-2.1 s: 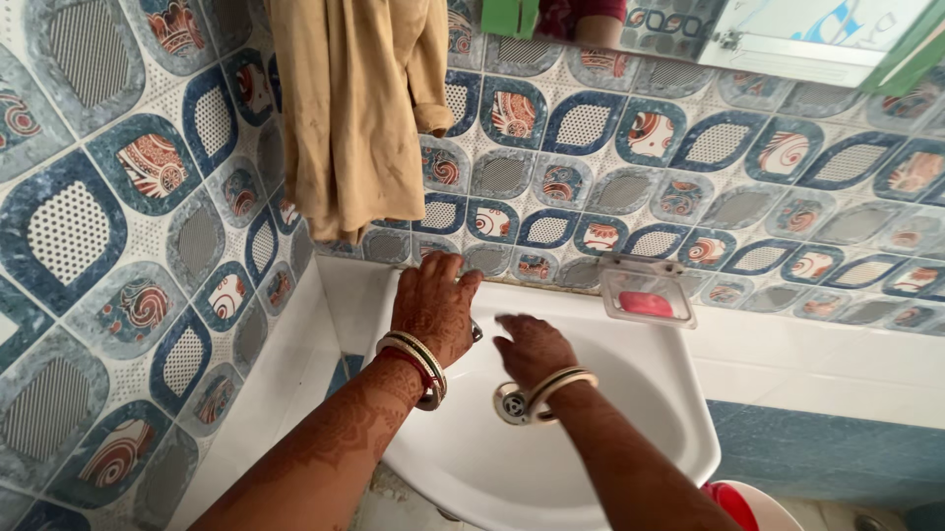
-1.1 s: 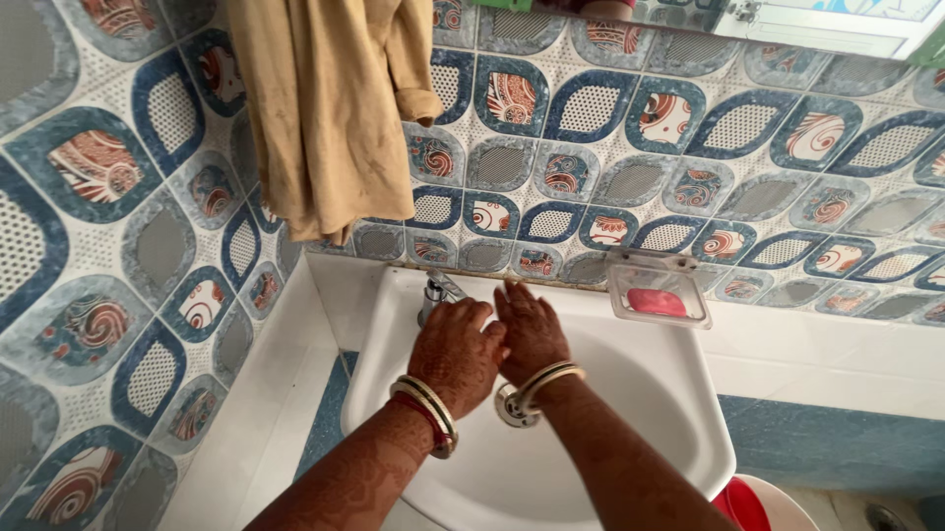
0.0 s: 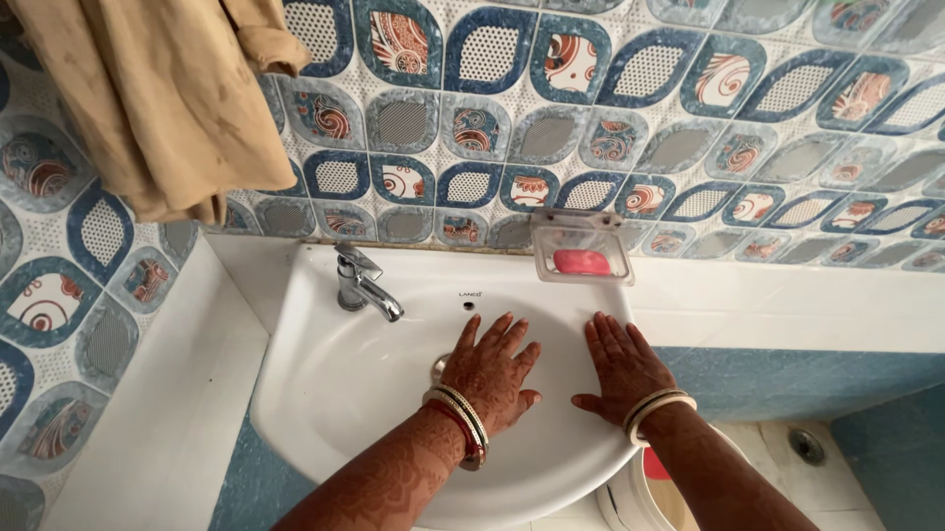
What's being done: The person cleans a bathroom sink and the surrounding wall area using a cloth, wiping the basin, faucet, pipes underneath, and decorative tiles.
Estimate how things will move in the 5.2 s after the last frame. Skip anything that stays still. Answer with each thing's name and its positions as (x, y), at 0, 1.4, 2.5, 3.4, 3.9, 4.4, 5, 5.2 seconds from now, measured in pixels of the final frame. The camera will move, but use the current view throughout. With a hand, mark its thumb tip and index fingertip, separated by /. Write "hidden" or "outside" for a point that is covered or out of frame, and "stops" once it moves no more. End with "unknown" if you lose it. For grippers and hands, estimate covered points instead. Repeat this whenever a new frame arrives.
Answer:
left hand: (537, 398)/(532, 344) (376, 465)/(369, 398) (458, 472)/(449, 426) (322, 300)/(343, 234) (305, 289)/(313, 235) (307, 293)/(323, 259) (278, 291)/(311, 260) (280, 287)/(324, 244)
right hand: (572, 399)/(592, 326) (416, 471)/(422, 439) (426, 400)/(425, 384) (369, 314)/(368, 278) (351, 303)/(344, 265) (326, 295)/(341, 318) (324, 322)/(307, 266) (350, 304)/(361, 292)

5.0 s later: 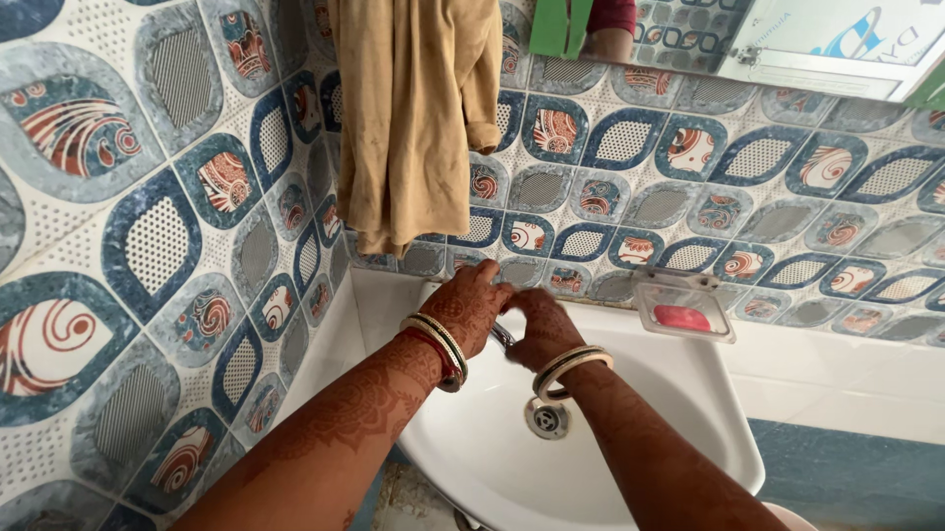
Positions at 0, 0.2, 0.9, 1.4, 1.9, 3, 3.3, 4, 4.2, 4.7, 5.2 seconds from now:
left hand: (480, 322)/(503, 300) (481, 319)/(516, 288) (477, 333)/(490, 303) (491, 330)/(488, 319) (499, 323)/(495, 306) (515, 304)/(505, 292) (508, 308)/(511, 295) (503, 314)/(519, 278) (539, 291)/(541, 265) (625, 242)/(624, 234) (560, 254)/(565, 250)
right hand: (507, 352)/(498, 305) (522, 340)/(528, 331) (506, 355)/(516, 327) (507, 369)/(502, 356) (506, 355)/(492, 350) (524, 340)/(508, 339) (527, 345)/(506, 341) (554, 305)/(542, 304) (558, 242)/(557, 252) (619, 224)/(604, 234) (572, 227)/(556, 237)

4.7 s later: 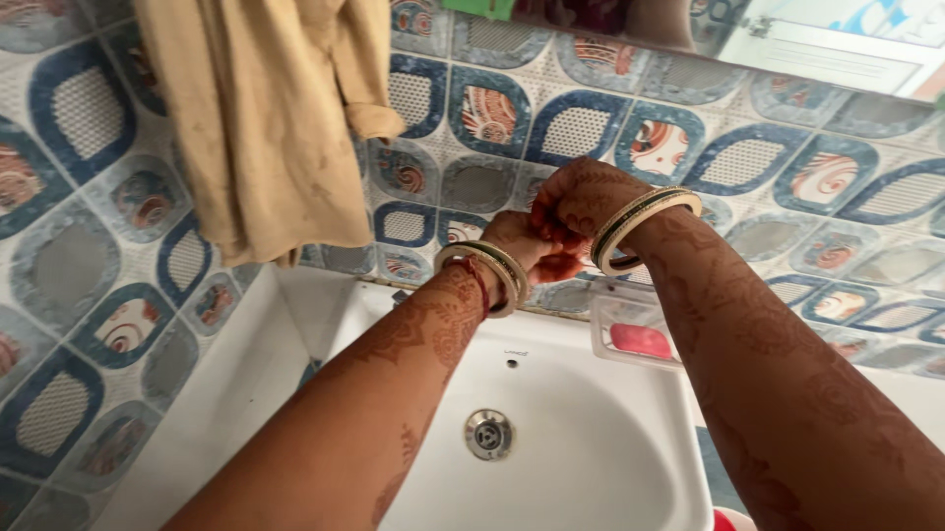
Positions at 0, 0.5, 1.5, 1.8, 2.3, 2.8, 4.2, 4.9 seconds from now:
tan cloth: (269, 121) (269, 121) (269, 121) (269, 121) (269, 121) (269, 121) (269, 121) (305, 51)
left hand: (574, 241)/(574, 231) (503, 251)/(508, 247) (386, 260)/(398, 262) (374, 229)/(397, 220) (332, 345)/(364, 332) (361, 342)/(372, 312) (359, 64)/outside outside
right hand: (565, 221)/(546, 232) (507, 223)/(487, 235) (424, 242)/(388, 240) (411, 195)/(392, 189) (454, 318)/(456, 310) (426, 319)/(434, 292) (347, 168)/(398, 39) (359, 154)/(374, 93)

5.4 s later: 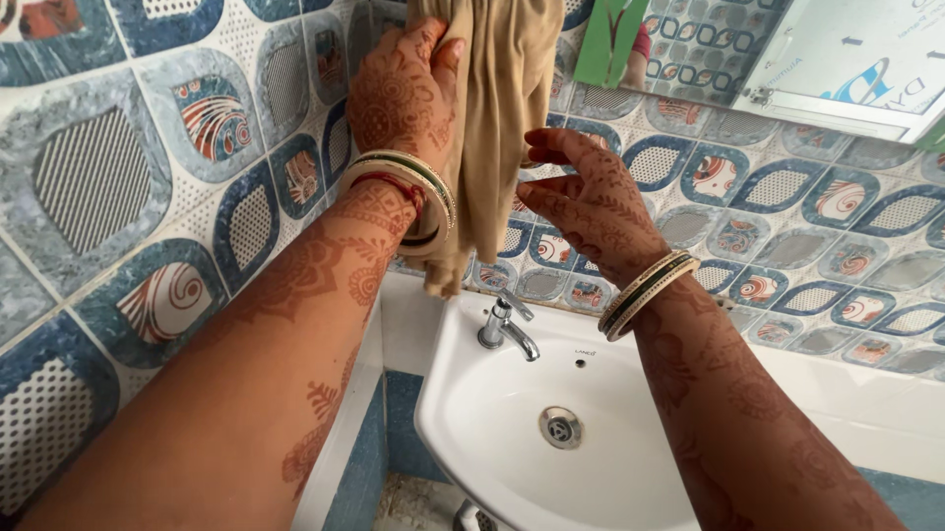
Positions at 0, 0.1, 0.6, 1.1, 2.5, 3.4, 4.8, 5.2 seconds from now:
tan cloth: (490, 125) (494, 121) (522, 149) (588, 223) (704, 228) (622, 240) (618, 248) (747, 272)
left hand: (454, 38)/(441, 25) (462, 44)/(441, 40) (526, 94)/(520, 111) (649, 106)/(640, 122) (677, 320)/(655, 123) (564, 259)/(558, 211) (614, 218)/(613, 176) (735, 237)/(727, 197)
right hand: (521, 192)/(527, 141) (519, 186)/(528, 140) (571, 148)/(555, 126) (706, 145)/(606, 117) (770, 187)/(758, 150) (691, 243)/(693, 199) (570, 319)/(622, 171) (715, 297)/(763, 196)

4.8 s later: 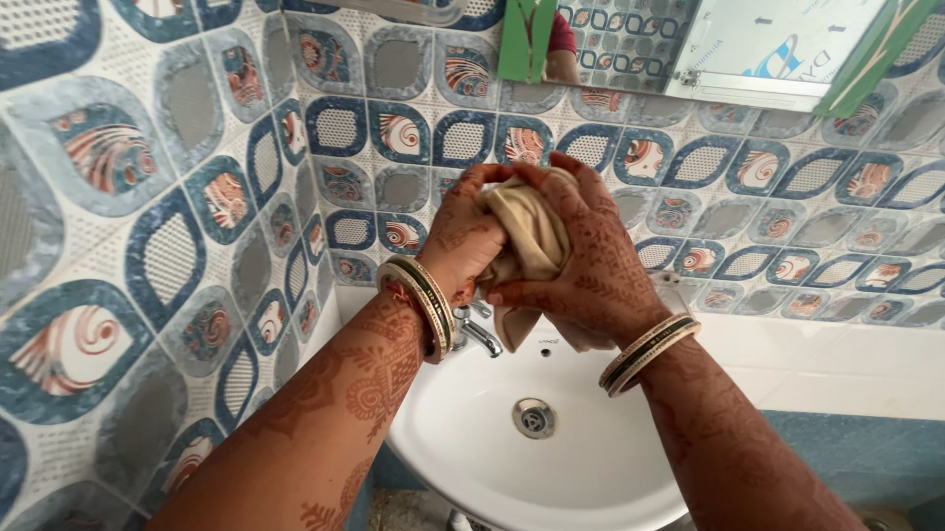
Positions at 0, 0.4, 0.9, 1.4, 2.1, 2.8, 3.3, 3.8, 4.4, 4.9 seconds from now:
tan cloth: (529, 236) (647, 242) (712, 266) (717, 276) (722, 327) (760, 372) (790, 362) (728, 386) (722, 361) (712, 371)
left hand: (523, 210)/(519, 171) (625, 212)/(619, 178) (695, 237)/(668, 213) (713, 245)/(694, 237) (671, 263)/(658, 296) (701, 326)/(675, 330) (737, 323)/(696, 328) (663, 377)/(635, 375) (631, 434)/(605, 442) (646, 439)/(642, 401)
right hand: (486, 307)/(512, 165) (617, 268)/(643, 172) (695, 287)/(698, 205) (704, 286)/(697, 200) (723, 296)/(689, 268) (756, 345)/(725, 312) (786, 346)/(742, 316) (720, 381)/(692, 341) (715, 345)/(706, 315) (712, 358)/(697, 325)

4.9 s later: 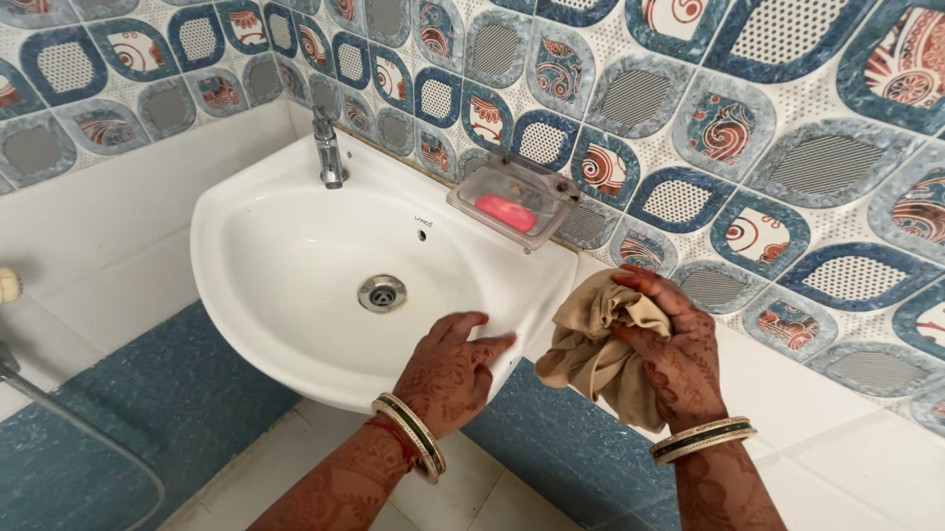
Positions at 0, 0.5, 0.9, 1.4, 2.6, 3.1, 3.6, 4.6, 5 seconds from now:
tan cloth: (602, 342) (595, 345) (588, 357) (581, 358) (505, 333) (516, 357) (520, 384) (562, 298) (520, 352)
left hand: (481, 368)/(508, 333) (490, 379)/(503, 331) (463, 423)/(478, 395) (478, 470)/(430, 461) (439, 392)/(420, 395) (443, 394)/(424, 392) (455, 367)/(426, 360) (450, 368)/(426, 341) (449, 369)/(429, 339)
right hand: (615, 328)/(617, 279) (608, 327)/(608, 282) (601, 339)/(601, 288) (584, 347)/(580, 288) (494, 343)/(497, 318) (495, 356)/(509, 340) (510, 384)/(530, 364) (564, 286)/(576, 260) (517, 344)/(543, 317)

